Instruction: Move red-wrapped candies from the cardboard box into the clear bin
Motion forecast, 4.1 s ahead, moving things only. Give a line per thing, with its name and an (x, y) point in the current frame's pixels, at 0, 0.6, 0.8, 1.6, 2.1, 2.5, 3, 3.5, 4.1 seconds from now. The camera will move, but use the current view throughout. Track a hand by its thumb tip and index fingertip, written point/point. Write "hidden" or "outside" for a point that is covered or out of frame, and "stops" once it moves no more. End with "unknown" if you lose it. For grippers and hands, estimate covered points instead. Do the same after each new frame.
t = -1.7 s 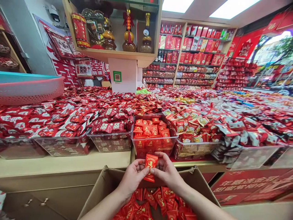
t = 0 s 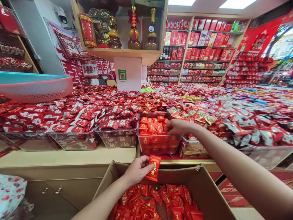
red candy packet with gold lettering: (153, 168) (153, 168) (153, 168) (154, 168) (154, 168) (153, 168) (152, 128) (165, 124) hidden
left hand: (155, 166)/(157, 164) (155, 166)/(156, 165) (155, 166)/(156, 165) (155, 166)/(156, 164) (155, 166)/(156, 164) (155, 166)/(156, 164) (153, 131)/(152, 129) (164, 127)/(162, 126) (169, 131)/(171, 129)
right hand: (170, 135)/(168, 136) (163, 132)/(165, 135) (167, 130)/(165, 130) (173, 132)/(170, 131) (167, 135)/(165, 132) (169, 132)/(167, 131) (170, 133)/(169, 133) (171, 132)/(170, 133) (176, 123)/(175, 123)

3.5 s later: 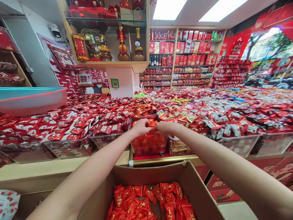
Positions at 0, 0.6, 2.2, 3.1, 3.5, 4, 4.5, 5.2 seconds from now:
red candy packet with gold lettering: hidden hidden (142, 196) (138, 169) (137, 166) (136, 168) (139, 169) (138, 163)
left hand: (152, 128)/(150, 127) (157, 132)/(158, 130) (141, 203)/(142, 201) (131, 156)/(137, 157) (140, 165)/(138, 157) (138, 162)/(137, 151) (141, 166)/(139, 153) (137, 164)/(139, 157)
right hand: (158, 133)/(157, 134) (161, 124)/(161, 124) (151, 219)/(151, 210) (143, 168)/(146, 175) (143, 167)/(146, 170) (141, 170)/(141, 165) (142, 166)/(146, 167) (145, 169)/(145, 169)

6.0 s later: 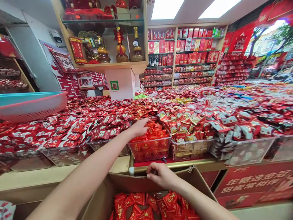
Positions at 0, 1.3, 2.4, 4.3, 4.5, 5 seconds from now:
red candy packet with gold lettering: (150, 126) (158, 132) (159, 133) hidden hidden hidden
red candy packet with gold lettering: hidden hidden hidden outside (144, 178) (141, 172)
left hand: (148, 128)/(152, 122) (157, 135)/(156, 132) (158, 134)/(160, 132) outside/(163, 219) (148, 175)/(145, 167) (137, 163)/(139, 166)
right hand: (149, 177)/(148, 177) (150, 176)/(148, 176) (150, 176)/(148, 175) (148, 176)/(149, 177) (155, 158)/(151, 170) (145, 173)/(149, 175)

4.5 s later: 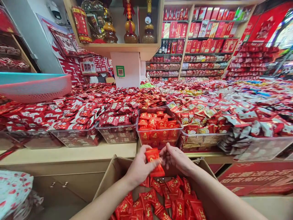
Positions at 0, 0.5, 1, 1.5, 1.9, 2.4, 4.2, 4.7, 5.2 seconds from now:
red candy packet with gold lettering: (155, 163) (151, 157) (147, 153) (150, 156) (152, 152) hidden hidden hidden hidden
red candy packet with gold lettering: hidden hidden hidden hidden hidden hidden hidden (157, 183) (152, 176)
left hand: (160, 160)/(155, 152) (147, 149)/(149, 151) (146, 148)/(142, 138) (153, 155)/(152, 153) (139, 144)/(145, 142) (153, 158)/(158, 164) unknown
right hand: (165, 145)/(161, 156) (155, 158)/(158, 160) (156, 164)/(155, 160) (157, 157)/(159, 157) (163, 158)/(157, 158) (161, 108)/(162, 110) unknown

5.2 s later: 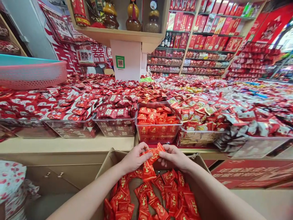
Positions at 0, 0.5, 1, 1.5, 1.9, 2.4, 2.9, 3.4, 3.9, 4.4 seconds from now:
red candy packet with gold lettering: (155, 153) (149, 149) (152, 148) (153, 150) (152, 148) (152, 149) (152, 149) (153, 147) (150, 149) (161, 129)
red candy packet with gold lettering: (148, 170) (143, 163) (150, 174) (147, 176) (146, 175) (146, 176) (147, 176) (147, 174) (145, 172) (143, 165)
left hand: (152, 155)/(149, 154) (148, 149)/(152, 153) (155, 159)/(155, 151) (154, 156)/(158, 155) (154, 156)/(158, 154) (153, 156)/(156, 159) (153, 154)/(154, 159) (153, 157)/(154, 154) (151, 154)/(154, 153) (146, 149)/(146, 150)
right hand: (159, 153)/(158, 156) (161, 157)/(153, 152) (156, 151)/(156, 152) (156, 153)/(155, 152) (156, 154)/(155, 150) (155, 154)/(160, 153) (155, 154)/(159, 154) (156, 153)/(159, 153) (155, 154)/(159, 155) (166, 134)/(168, 133)

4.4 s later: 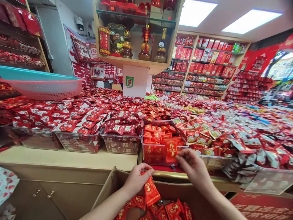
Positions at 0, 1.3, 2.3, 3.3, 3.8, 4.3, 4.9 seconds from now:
red candy packet with gold lettering: (151, 190) (150, 194) (156, 180) (155, 174) (154, 175) (156, 180) (151, 182)
left hand: (155, 170)/(154, 172) (154, 172)/(154, 175) (157, 170)/(158, 178) (157, 174)/(152, 155) (157, 173)/(151, 156) (159, 179)/(158, 160) (154, 175)/(154, 163)
right hand: (176, 156)/(178, 155) (162, 126)/(162, 127) (158, 177)/(156, 180) (160, 179)/(159, 172) (159, 177)/(163, 177) (160, 175)/(163, 178) (162, 160)/(161, 162)

